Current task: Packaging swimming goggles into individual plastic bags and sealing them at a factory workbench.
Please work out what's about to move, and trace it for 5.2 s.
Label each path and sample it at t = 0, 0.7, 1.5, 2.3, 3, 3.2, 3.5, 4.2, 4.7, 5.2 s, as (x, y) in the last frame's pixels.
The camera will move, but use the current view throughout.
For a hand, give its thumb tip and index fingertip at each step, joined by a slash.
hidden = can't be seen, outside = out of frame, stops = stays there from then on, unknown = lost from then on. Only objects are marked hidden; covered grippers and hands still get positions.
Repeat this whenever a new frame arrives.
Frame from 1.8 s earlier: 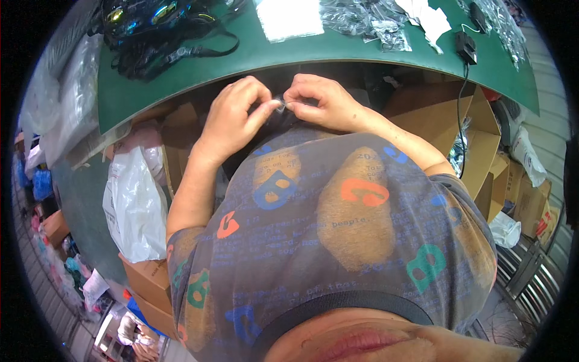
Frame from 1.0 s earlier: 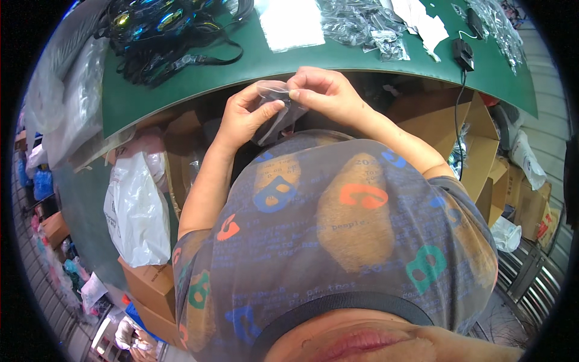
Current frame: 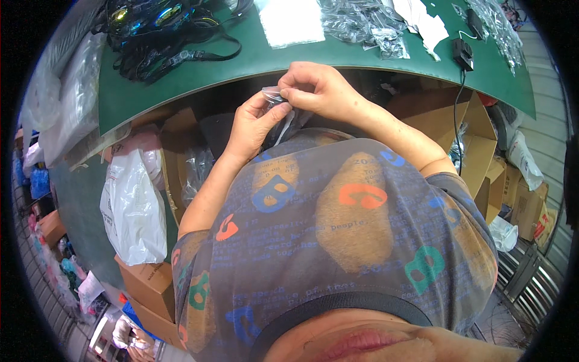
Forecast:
black swimming goggles in clear zip bag: (284, 119) (292, 124) (290, 124) (282, 113) (479, 110) (507, 134) hidden hidden hidden hidden
black swimming goggles with mirrored lenses: hidden hidden hidden hidden hidden hidden outside (234, 88) (246, 71) (249, 66)
left hand: (286, 107)/(287, 92) (291, 108)/(293, 97) (290, 107)/(291, 93) (265, 106)/(264, 104) outside outside outside (228, 96)/(243, 88) (242, 65)/(260, 59) (247, 59)/(263, 54)
right hand: (285, 96)/(285, 92) (276, 89)/(280, 85) (278, 96)/(279, 89) (295, 111)/(289, 101) (509, 120)/(512, 131) (531, 147)/(532, 157) (506, 115)/(513, 106) (270, 61)/(254, 60) outside outside

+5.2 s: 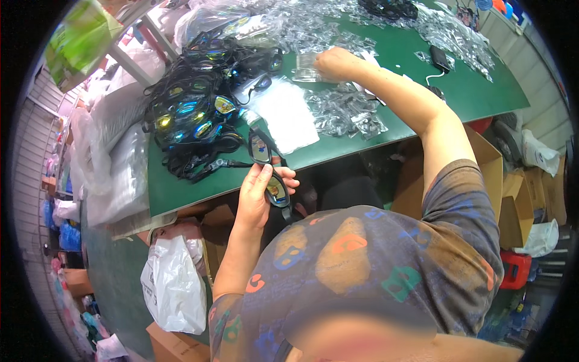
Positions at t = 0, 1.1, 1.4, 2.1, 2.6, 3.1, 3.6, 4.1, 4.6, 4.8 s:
black swimming goggles with mirrored lenses: (269, 170) (254, 158) (252, 149) (260, 154) (263, 151) (260, 145) (267, 148) (237, 153) (293, 174) (290, 173)
clear plastic lens protector: hidden (300, 63) (304, 64) (314, 66) (319, 67) (280, 103) (265, 143) hidden hidden hidden
left hand: (266, 165)/(277, 160) (252, 153)/(264, 146) (250, 145)/(261, 139) (257, 148)/(270, 141) (261, 146)/(272, 140) (256, 142)/(266, 136) (266, 149)/(268, 135) (227, 162)/(222, 150) (293, 172)/(299, 172) (290, 170)/(297, 165)
right hand: (323, 72)/(326, 69) (303, 54)/(314, 55) (297, 87)/(297, 83) (330, 73)/(310, 63) (339, 62)/(326, 60) (301, 113)/(279, 93) (278, 149)/(274, 135) (329, 187)/(313, 182) (354, 83)/(357, 81) (354, 79)/(355, 76)

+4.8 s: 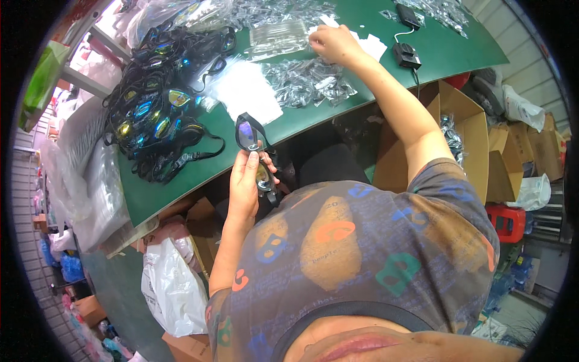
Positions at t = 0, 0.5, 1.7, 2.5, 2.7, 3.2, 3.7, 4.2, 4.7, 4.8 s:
black swimming goggles with mirrored lenses: (256, 156) (269, 150) (275, 147) (243, 159) (227, 160) (243, 147) (248, 144) (252, 189) (264, 190) (272, 192)
white paper insert strip: hidden hidden (329, 180) (226, 151) (212, 156) (235, 143) (242, 144) (244, 188) (260, 189) (269, 189)
left hand: (254, 153)/(262, 145) (264, 152)/(279, 146) (275, 152)/(284, 147) (231, 156)/(238, 134) (219, 155)/(217, 136) (239, 148)/(248, 133) (244, 146)/(259, 137) (236, 168)/(264, 168) (258, 169)/(281, 171) (263, 168)/(291, 178)
right hand: (312, 45)/(313, 42) (282, 162)/(285, 158) (316, 142)/(317, 140) (261, 146)/(249, 157) (281, 136)/(271, 151) (213, 109)/(209, 92) (216, 106)/(208, 98) (270, 159)/(249, 165) (281, 177)/(250, 168) (290, 180)/(268, 169)

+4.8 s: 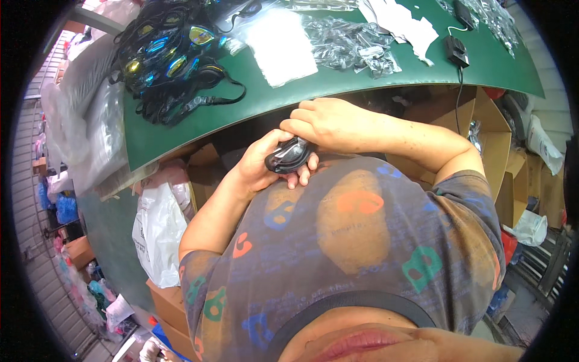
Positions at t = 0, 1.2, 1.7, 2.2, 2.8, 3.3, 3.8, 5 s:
black swimming goggles with mirrored lenses: (290, 154) (340, 103) (308, 114) (308, 126) (298, 145) (293, 143) (293, 139) (298, 137)
white paper insert strip: (288, 149) (321, 96) hidden hidden hidden hidden hidden hidden
clear plastic zip bag: hidden (302, 140) (294, 139) (292, 139) (287, 143) (263, 136) (263, 130) (279, 127)
left hand: (286, 125)/(314, 142) (290, 143)/(290, 144) (297, 147)/(291, 146) (283, 138)/(282, 135) (278, 134)/(274, 128) (284, 143)/(282, 142) (283, 147)/(281, 145) (288, 144)/(286, 144)
right hand: (312, 144)/(291, 127) (325, 138)/(325, 128) (303, 142)/(299, 128) (308, 144)/(304, 129) (312, 163)/(311, 140) (304, 152)/(314, 141) (291, 135)/(288, 144) (300, 134)/(290, 137)

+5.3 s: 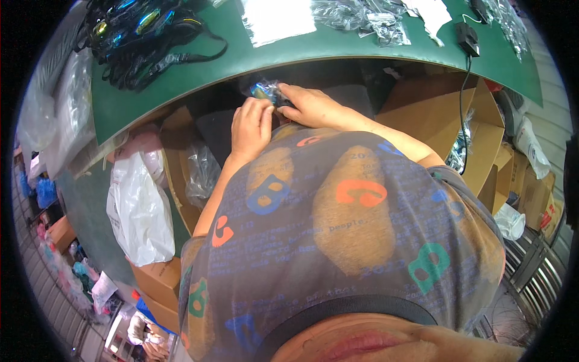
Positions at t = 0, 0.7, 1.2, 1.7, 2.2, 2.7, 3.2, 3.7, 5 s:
black swimming goggles with mirrored lenses: (270, 96) (278, 104) (279, 101) (281, 105) (284, 106) (283, 107) (280, 110) (269, 125) (291, 114)
clear plastic zip bag: (259, 90) (269, 97) (272, 96) (281, 101) (283, 103) (283, 104) (280, 107) (269, 124) (291, 113)
left hand: (271, 109)/(268, 106) (260, 95)/(268, 93) (262, 95)/(265, 95) (270, 105)/(270, 102) (276, 102)/(274, 100) (279, 101)/(271, 102) (277, 113)/(271, 107) (257, 122)/(253, 116) (282, 118)/(277, 113)
right hand: (283, 111)/(279, 87) (284, 117)/(276, 106) (287, 105)/(281, 97) (284, 106)/(284, 101) (277, 94)/(280, 96) (288, 98)/(290, 93) (285, 97)/(281, 95) (277, 136)/(253, 117) (290, 131)/(280, 109)

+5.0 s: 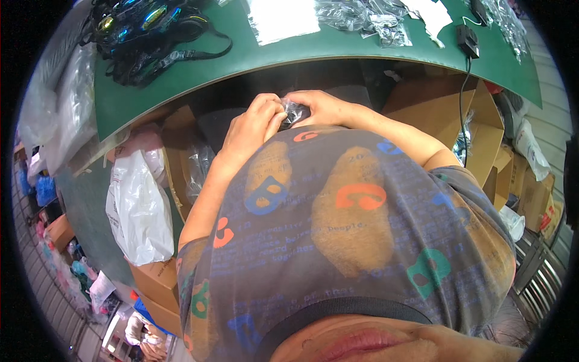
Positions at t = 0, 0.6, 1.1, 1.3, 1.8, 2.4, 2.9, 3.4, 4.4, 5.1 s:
black swimming goggles with mirrored lenses: (293, 113) (298, 108) (290, 106) (290, 107) (290, 107) (300, 105) (323, 111) (333, 112) (330, 113) (335, 120)
clear plastic zip bag: (293, 112) (298, 107) (287, 105) (289, 106) (289, 106) (300, 104) (323, 107) (333, 108) (328, 107) (335, 116)
left hand: (284, 117)/(279, 112) (297, 109)/(291, 103) (252, 117)/(248, 113) (262, 111)/(256, 107) (271, 112)/(266, 109) (293, 114)/(291, 102) (309, 99)/(309, 96) (325, 105)/(318, 103) (332, 109)/(315, 68) (331, 105)/(335, 99)
right hand: (292, 130)/(282, 108) (291, 126)/(288, 105) (292, 123)/(288, 102) (294, 124)/(289, 102) (293, 124)/(287, 102) (292, 123)/(289, 99) (326, 92)/(323, 88) (342, 91)/(337, 90) (342, 91)/(339, 91) (346, 104)/(345, 102)

